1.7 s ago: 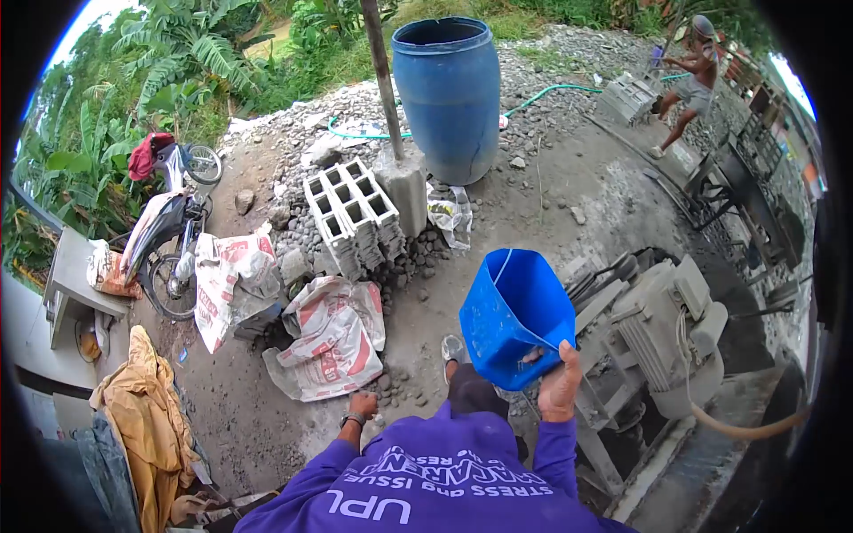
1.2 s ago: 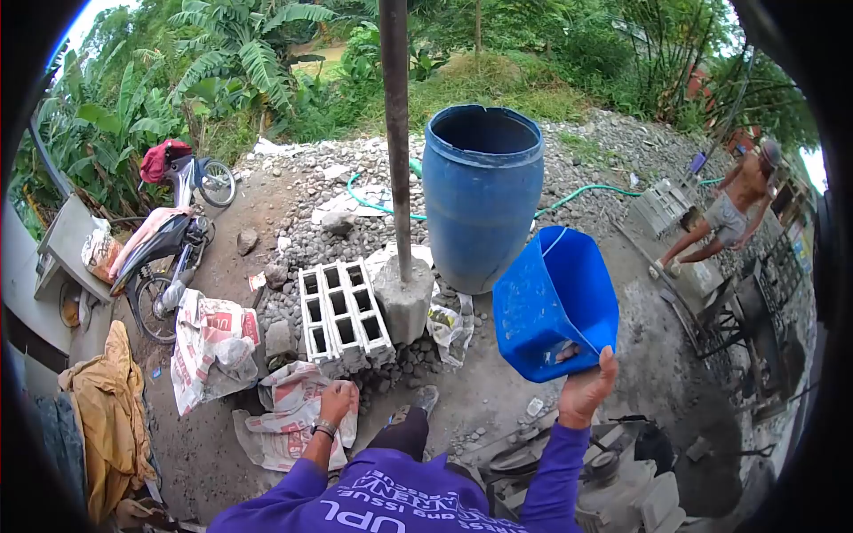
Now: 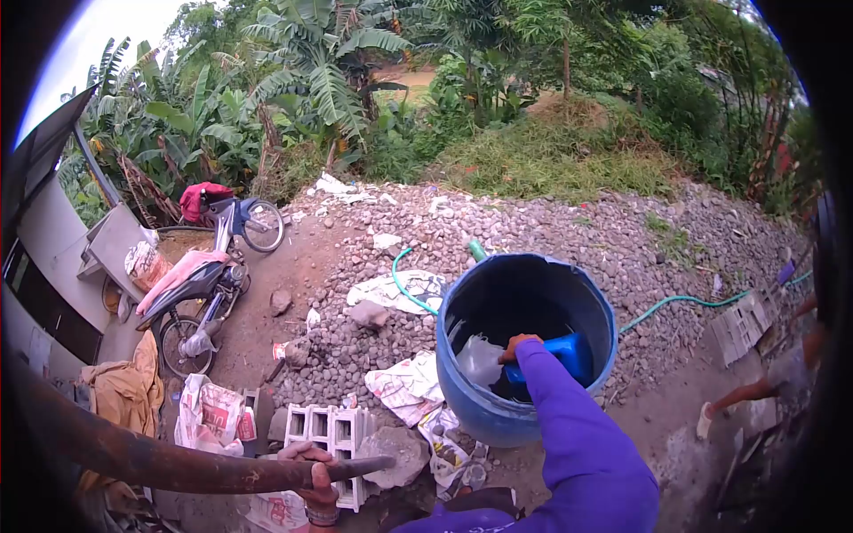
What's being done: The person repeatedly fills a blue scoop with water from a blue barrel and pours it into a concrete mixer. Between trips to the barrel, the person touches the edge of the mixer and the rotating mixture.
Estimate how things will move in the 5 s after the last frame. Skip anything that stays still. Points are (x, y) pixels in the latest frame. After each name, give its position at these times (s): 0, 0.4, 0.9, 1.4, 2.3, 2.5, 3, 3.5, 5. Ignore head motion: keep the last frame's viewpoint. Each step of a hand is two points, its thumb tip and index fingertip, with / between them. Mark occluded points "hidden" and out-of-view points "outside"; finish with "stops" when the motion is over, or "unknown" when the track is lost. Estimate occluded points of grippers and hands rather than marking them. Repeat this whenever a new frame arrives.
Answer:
blue plastic scoop: (557, 360) (508, 366) (500, 367) (516, 346) outside hidden hidden hidden hidden
left hand: (318, 463)/(300, 442) (318, 464)/(298, 443) (322, 463)/(301, 442) (332, 459)/(313, 443) (329, 487)/(316, 454) (355, 484)/(332, 458) unknown
right hand: (497, 360)/(516, 347) (468, 372)/(481, 364) (511, 349)/(509, 355) (573, 326)/(567, 334) unknown

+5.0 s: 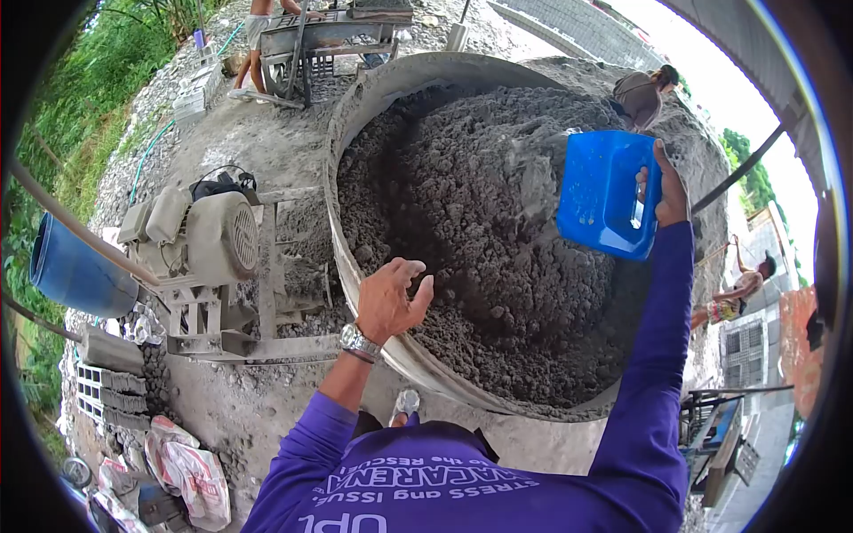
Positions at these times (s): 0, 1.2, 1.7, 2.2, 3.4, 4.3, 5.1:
blue plastic scoop: (608, 192) (623, 179) (641, 197) (624, 155) (649, 160) (727, 348) outside
left hand: (427, 277)/(421, 266) (427, 274)/(421, 262) (426, 274)/(422, 262) (418, 271)/(416, 253) (416, 269)/(415, 244) (427, 274)/(424, 263) (437, 284)/(422, 282)
right hand: (657, 136)/(649, 161) (645, 108)/(646, 126) (653, 121)/(667, 150) (627, 79)/(642, 107) (627, 111)/(656, 110) (767, 312)/(771, 335) outside

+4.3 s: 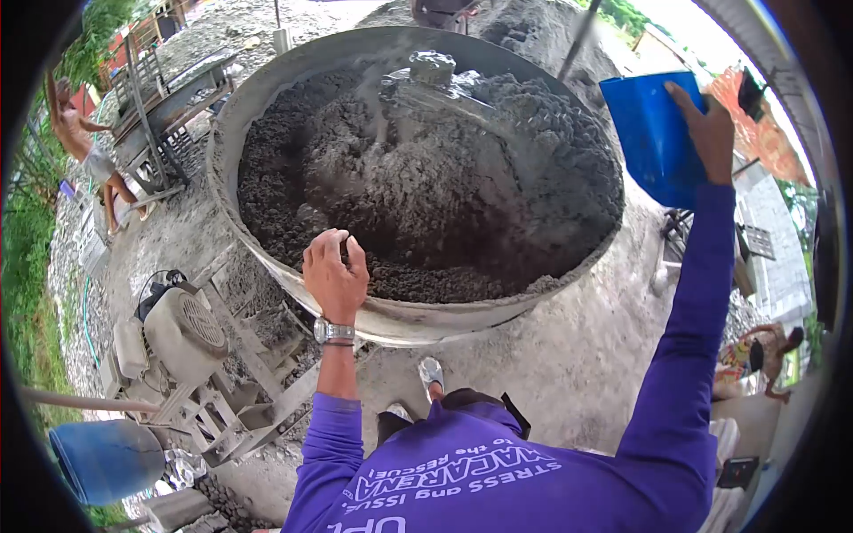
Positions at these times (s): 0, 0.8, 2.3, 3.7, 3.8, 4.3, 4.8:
blue plastic scoop: (656, 136) (539, 480) (546, 374) (542, 371) stops
left hand: (351, 237)/(343, 229) (368, 241)/(355, 250) (346, 228)/(335, 230) (320, 240)/(299, 223) stops
right hand: (670, 84)/(691, 105) (539, 474)/(544, 484) (547, 375)/(550, 378) (543, 372)/(547, 375) stops

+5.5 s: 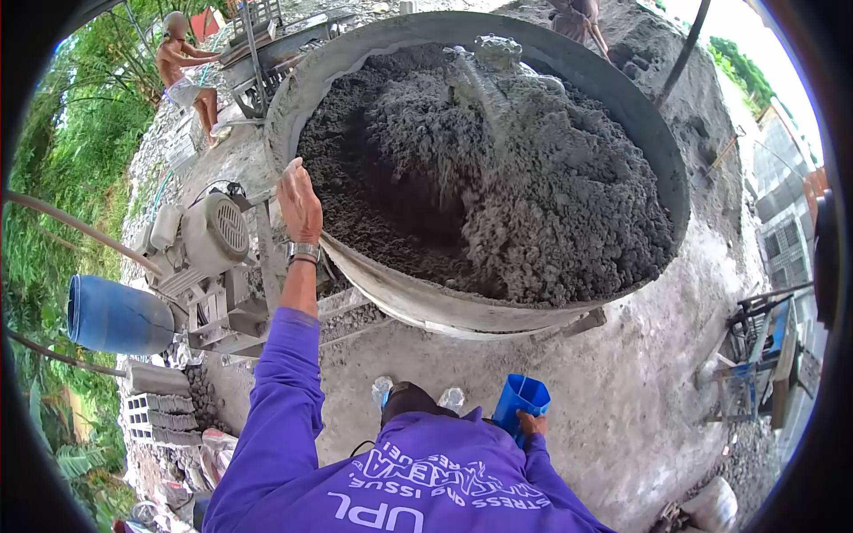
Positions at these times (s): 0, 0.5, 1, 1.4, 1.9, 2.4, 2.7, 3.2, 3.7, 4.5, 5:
blue plastic scoop: (521, 406) (523, 404) (525, 406) (525, 407) (526, 408) (526, 408) (526, 407) (525, 407) (524, 408) (529, 414) (531, 423)
left hand: (300, 167)/(299, 156) (312, 165)/(308, 161) (326, 167)/(321, 176) (327, 168)/(321, 180) (326, 167)/(321, 180) (326, 167)/(319, 178) (325, 166)/(319, 177) (319, 164)/(317, 176) (314, 165)/(313, 169) (306, 165)/(297, 153) (342, 109)/(322, 60)
right hand: (518, 407)/(522, 413) (522, 406)/(526, 413) (522, 407)/(530, 415) (524, 408)/(532, 414) (524, 408)/(532, 417) (526, 408)/(528, 416) (526, 408)/(528, 415) (524, 408)/(527, 415) (524, 408)/(527, 415) (530, 418)/(534, 423) (531, 425)/(540, 429)

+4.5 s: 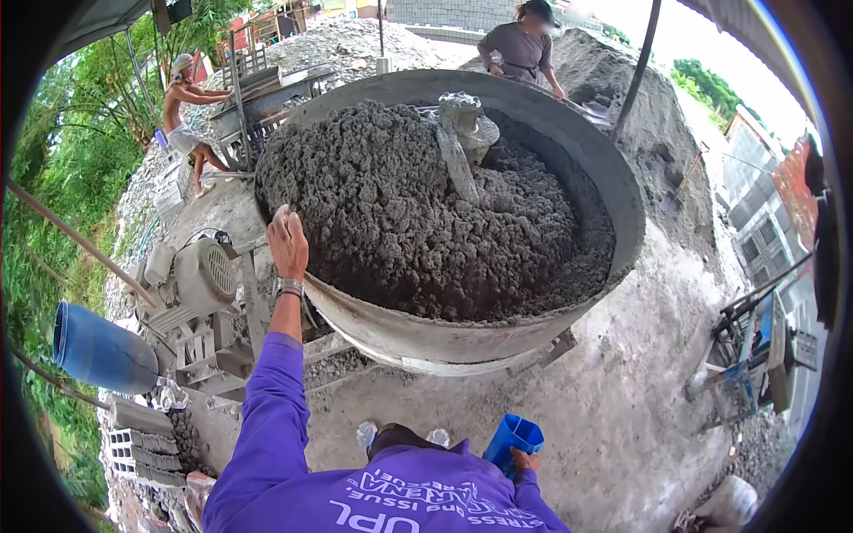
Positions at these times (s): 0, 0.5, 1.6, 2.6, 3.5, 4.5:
blue plastic scoop: (512, 442) (515, 450) (513, 439) (518, 443) (509, 459) (442, 472)
left hand: (294, 211)/(285, 202) (326, 162)/(312, 126) (295, 224)/(295, 213) (296, 225)/(298, 217) (305, 160)/(307, 116) (288, 474)/(291, 477)
right hand: (514, 445)/(518, 450) (515, 451)/(525, 455) (513, 440)/(514, 449) (515, 444)/(520, 452) (508, 461)/(514, 468) (438, 475)/(457, 477)

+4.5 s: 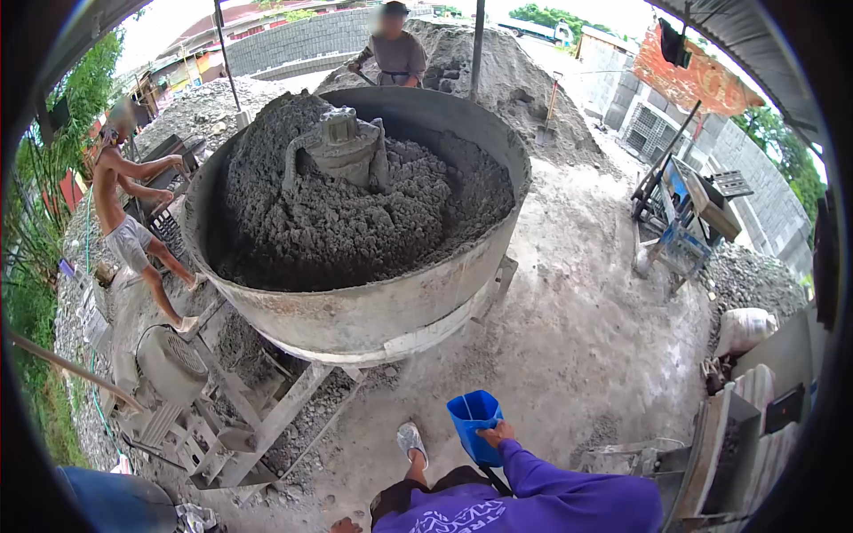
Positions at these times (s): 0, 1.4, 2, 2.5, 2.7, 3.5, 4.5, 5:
blue plastic scoop: (477, 425) outside (116, 519) hidden hidden hidden hidden hidden
left hand: (350, 512)/(354, 514) outside unknown
right hand: (476, 428)/(492, 423) outside (119, 522)/(119, 516) unknown

